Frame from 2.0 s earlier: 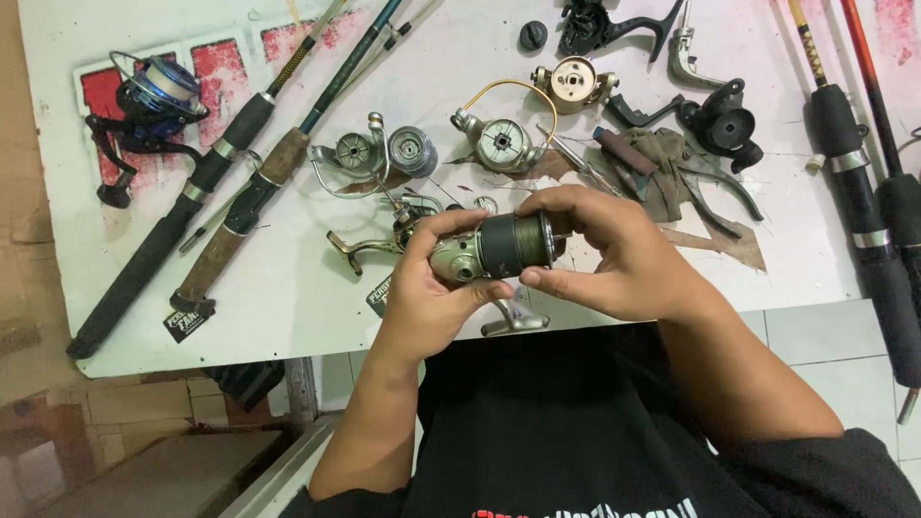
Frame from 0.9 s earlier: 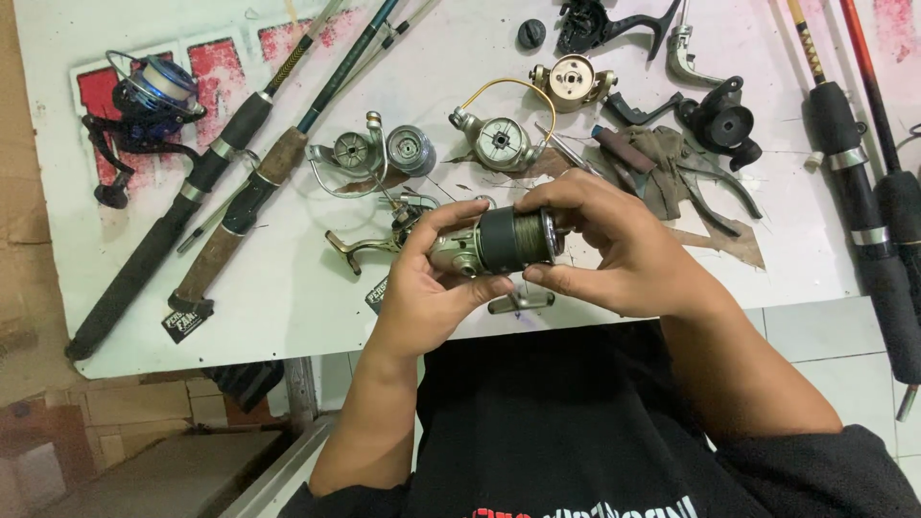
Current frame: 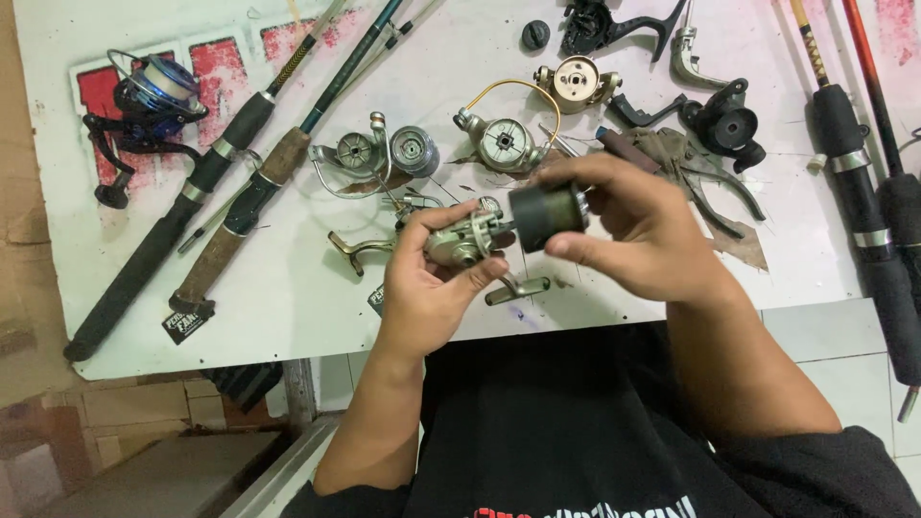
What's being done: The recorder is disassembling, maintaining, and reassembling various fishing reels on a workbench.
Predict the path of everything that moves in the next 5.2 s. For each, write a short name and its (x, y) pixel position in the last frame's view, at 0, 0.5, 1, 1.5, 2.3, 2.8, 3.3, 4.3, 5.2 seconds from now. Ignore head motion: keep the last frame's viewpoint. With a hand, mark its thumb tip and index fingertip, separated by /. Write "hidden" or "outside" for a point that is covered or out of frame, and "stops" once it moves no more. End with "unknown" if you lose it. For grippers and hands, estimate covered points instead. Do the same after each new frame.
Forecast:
silver-green reel body: (460, 243) (429, 232) (407, 232) (414, 232) (466, 247) (475, 248) (463, 242) (473, 295) (468, 295)
silver rotor with gold bail wire: (504, 141) (504, 141) (502, 149) (507, 135) (587, 183) (534, 221) (525, 224) (516, 252) (509, 249)
left hand: (503, 268)/(467, 205) (455, 246)/(426, 196) (434, 243)/(404, 200) (442, 246)/(403, 205) (512, 279)/(467, 210) (529, 278)/(478, 200) (514, 274)/(474, 205) (452, 226)/(485, 202) (464, 228)/(496, 204)
right hand: (538, 252)/(538, 175) (558, 246)/(548, 168) (514, 178)/(515, 136) (509, 166)/(521, 116) (625, 200)/(584, 185) (553, 259)/(541, 186) (543, 262)/(539, 193) (510, 289)/(518, 217) (514, 286)/(505, 212)

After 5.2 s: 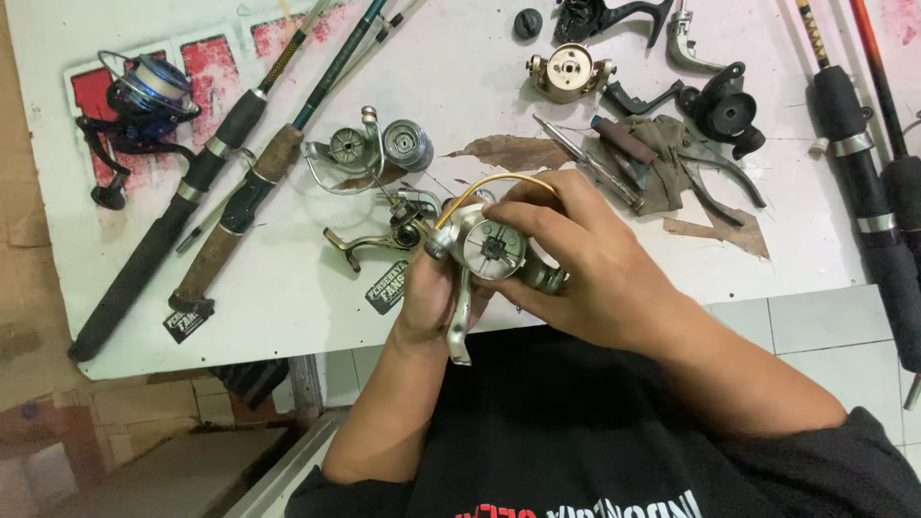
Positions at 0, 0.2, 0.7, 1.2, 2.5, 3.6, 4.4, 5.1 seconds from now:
silver-green reel body: (459, 292) (456, 291) (462, 288) (471, 229) (484, 287) (483, 258) (478, 251) (474, 232)
silver rotor with gold bail wire: (492, 246) (488, 246) (484, 237) (513, 192) (490, 235) (497, 211) (505, 206) (528, 212)
left hand: (454, 225)/(485, 199) (446, 225)/(479, 201) (432, 216)/(467, 206) (464, 233)/(474, 181) (429, 240)/(465, 196) (456, 243)/(481, 218) (453, 227)/(487, 208) (510, 264)/(487, 202)
right hand: (503, 282)/(491, 208) (495, 280)/(488, 210) (484, 268)/(490, 197) (510, 226)/(519, 158) (483, 274)/(498, 193) (536, 273)/(539, 176) (530, 264)/(524, 171) (528, 247)/(530, 193)

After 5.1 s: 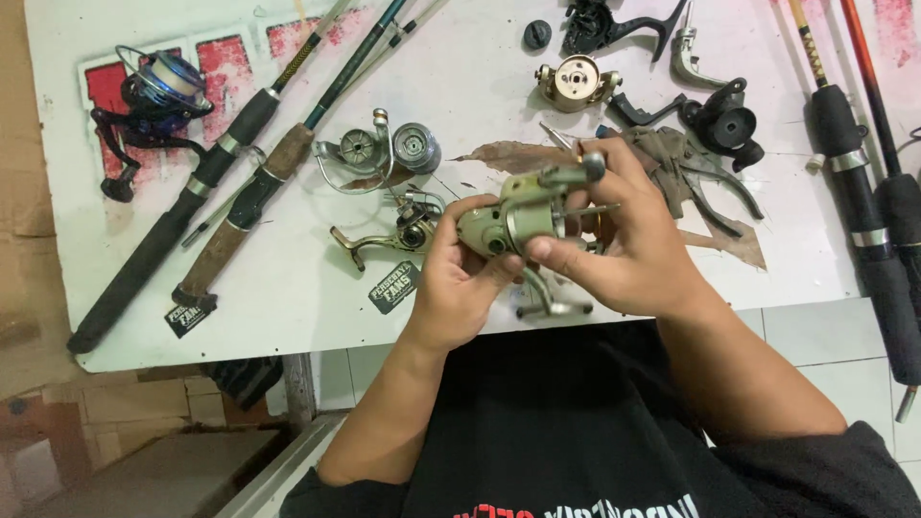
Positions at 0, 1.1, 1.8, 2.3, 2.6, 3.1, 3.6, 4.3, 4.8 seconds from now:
silver-green reel body: (484, 232) (486, 257) (490, 248) (490, 248) (488, 242) (464, 232) (454, 212) (491, 233) (477, 228)
silver rotor with gold bail wire: (538, 213) (503, 202) (524, 217) (522, 215) (523, 214) (486, 186) (490, 179) (539, 198) (583, 174)
left hand: (518, 264)/(497, 203) (469, 235)/(489, 195) (473, 229)/(496, 192) (472, 223)/(497, 190) (475, 226)/(496, 195) (437, 210)/(460, 199) (462, 226)/(447, 193) (507, 257)/(476, 215) (483, 255)/(459, 211)
right hand: (538, 247)/(541, 195) (575, 242)/(553, 191) (516, 246)/(538, 191) (524, 248)/(536, 184) (529, 245)/(547, 187) (578, 233)/(555, 167) (569, 210)/(573, 183) (555, 249)/(547, 143) (613, 184)/(595, 117)

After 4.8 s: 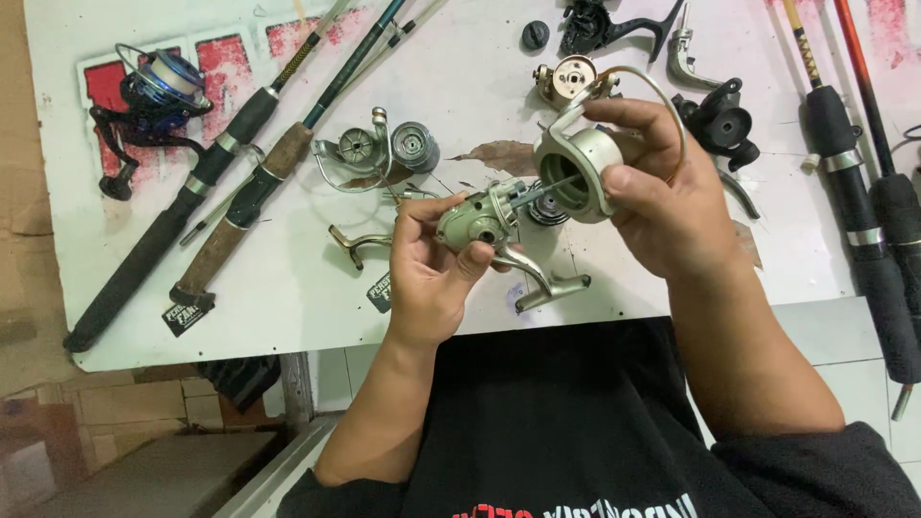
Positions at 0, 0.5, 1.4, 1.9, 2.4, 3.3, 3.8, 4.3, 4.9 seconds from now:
silver-green reel body: (476, 224) (472, 217) (472, 228) (472, 226) (469, 238) (494, 243) (501, 248) (490, 232) (458, 231)
silver rotor with gold bail wire: (583, 170) (607, 160) (609, 163) (604, 167) (593, 184) (558, 176) (558, 173) (565, 163) (569, 176)
left hand: (483, 251)/(458, 207) (474, 250)/(451, 194) (458, 271)/(468, 186) (459, 266)/(472, 184) (453, 240)/(484, 204) (477, 229)/(504, 205) (489, 243)/(510, 208) (459, 211)/(495, 192) (440, 200)/(451, 179)
right hand: (613, 180)/(595, 112) (634, 192)/(641, 88) (635, 198)/(655, 93) (627, 202)/(652, 97) (640, 188)/(608, 142) (531, 249)/(585, 135) (536, 250)/(576, 132) (542, 233)/(582, 125) (545, 249)/(595, 136)

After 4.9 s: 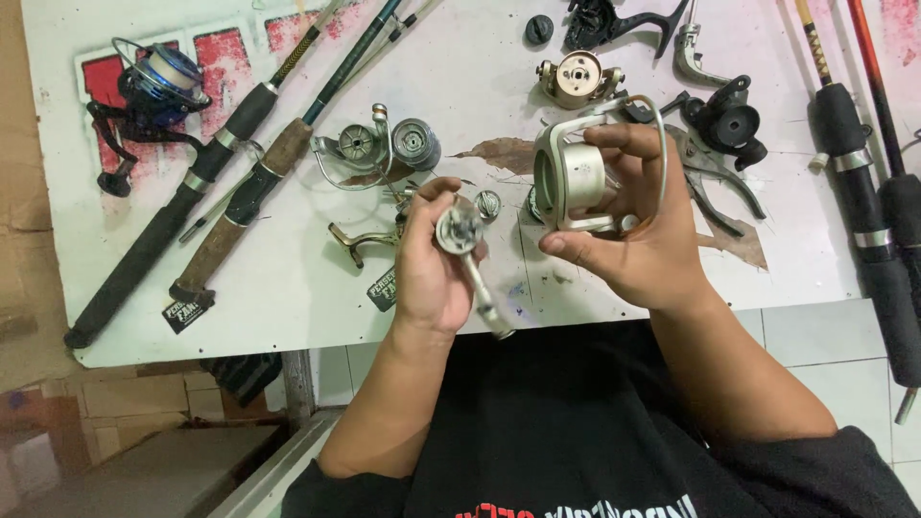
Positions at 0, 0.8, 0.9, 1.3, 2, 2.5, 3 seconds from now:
silver-green reel body: (460, 232) (468, 222) (477, 221) (484, 222) (478, 229) (472, 241) (467, 227)
silver rotor with gold bail wire: (573, 177) (523, 210) (524, 200) (533, 200) (525, 201) (511, 227) (504, 222)
left hand: (442, 200)/(453, 180) (472, 228)/(485, 178) (476, 221)/(490, 176) (480, 239)/(482, 196) (488, 233)/(485, 174) (480, 236)/(475, 180) (481, 234)/(469, 175)
right hand: (548, 251)/(599, 137) (543, 260)/(528, 189) (543, 252)/(526, 171) (558, 230)/(538, 186) (524, 256)/(584, 150) (506, 261)/(552, 197) (496, 251)/(513, 185)

